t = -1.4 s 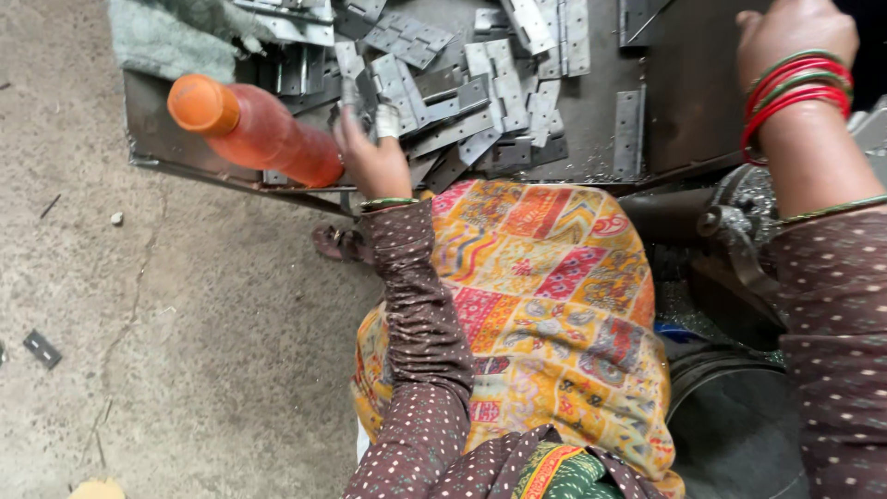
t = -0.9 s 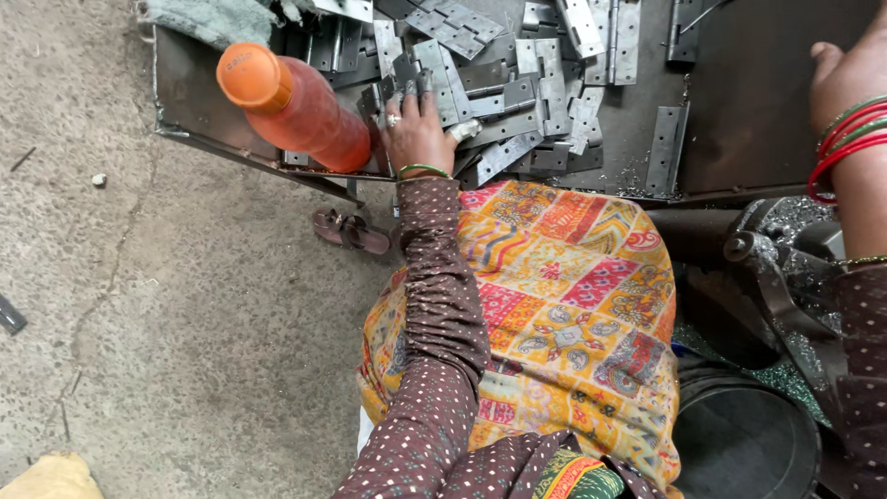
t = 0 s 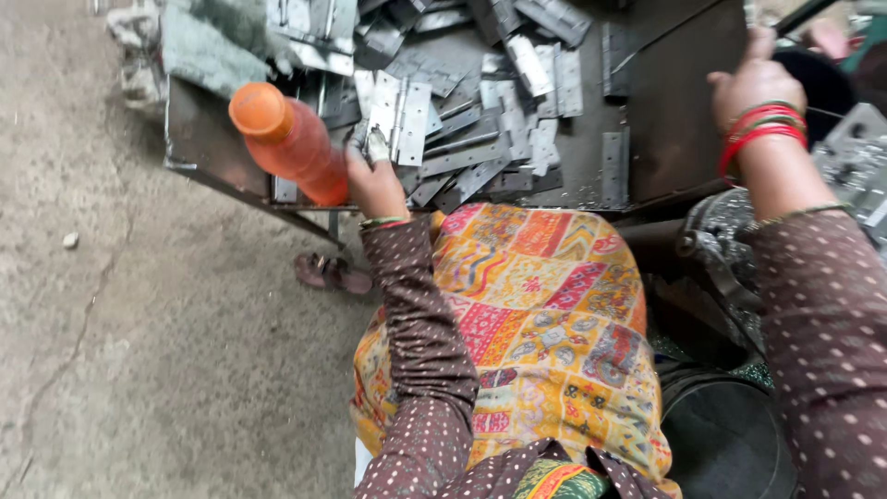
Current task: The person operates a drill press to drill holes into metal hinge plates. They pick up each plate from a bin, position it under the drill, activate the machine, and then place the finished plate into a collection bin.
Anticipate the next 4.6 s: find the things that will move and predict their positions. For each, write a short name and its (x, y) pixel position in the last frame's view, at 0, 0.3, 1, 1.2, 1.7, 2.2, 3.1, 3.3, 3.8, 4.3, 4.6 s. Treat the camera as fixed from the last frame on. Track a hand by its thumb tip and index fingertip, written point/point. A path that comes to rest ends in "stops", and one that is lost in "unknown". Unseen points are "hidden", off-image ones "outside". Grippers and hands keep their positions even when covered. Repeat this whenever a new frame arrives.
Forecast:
steel hinge plate: (396, 119) (531, 84) (610, 105) (609, 110) (642, 165) (696, 205) (718, 194) (725, 178) (749, 159) (763, 144) (761, 142)
steel hinge plate: hidden (885, 187) (885, 187) (885, 187) (885, 187) (885, 187) (860, 155) (863, 140) hidden hidden hidden
metal drill press lever: hidden (772, 370) (687, 291) (684, 289) (678, 292) (664, 285) (625, 309) (639, 303) (639, 300) (638, 302) (622, 306)
left hand: (380, 141)/(374, 131) (477, 117)/(475, 97) (567, 126)/(575, 122) (561, 123)/(569, 122) (596, 173)/(605, 172) (636, 260)/(646, 232) (674, 218)/(681, 203) (688, 207)/(691, 193) (698, 201)/(700, 189) (711, 181)/(714, 171) (708, 173)/(705, 170)
right hand: (711, 79)/(773, 29) (666, 164)/(708, 114) (675, 302)/(698, 293) (672, 299)/(694, 290) (666, 297)/(689, 288) (645, 306)/(664, 315) (608, 327)/(634, 331) (617, 330)/(639, 335) (616, 328)/(639, 335) (613, 326)/(637, 334) (602, 322)/(621, 331)

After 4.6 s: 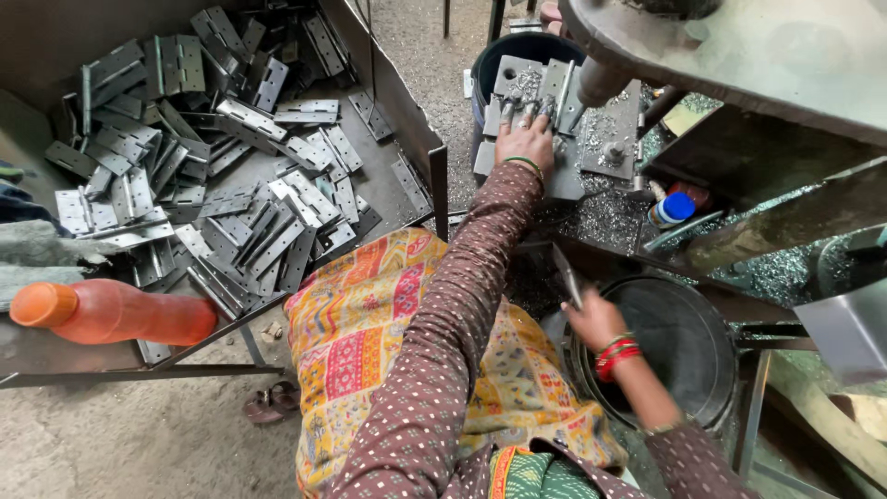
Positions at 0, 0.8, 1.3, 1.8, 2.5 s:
steel hinge plate: (561, 100) (518, 146) (549, 167) (554, 152) (560, 124)
metal drill press lever: (567, 277) (563, 258) (568, 262) (562, 281) (577, 264)
left hand: (544, 142)/(543, 140) (549, 177)/(556, 158) (557, 192)/(540, 172) (542, 182)/(543, 168) (549, 163)/(549, 152)

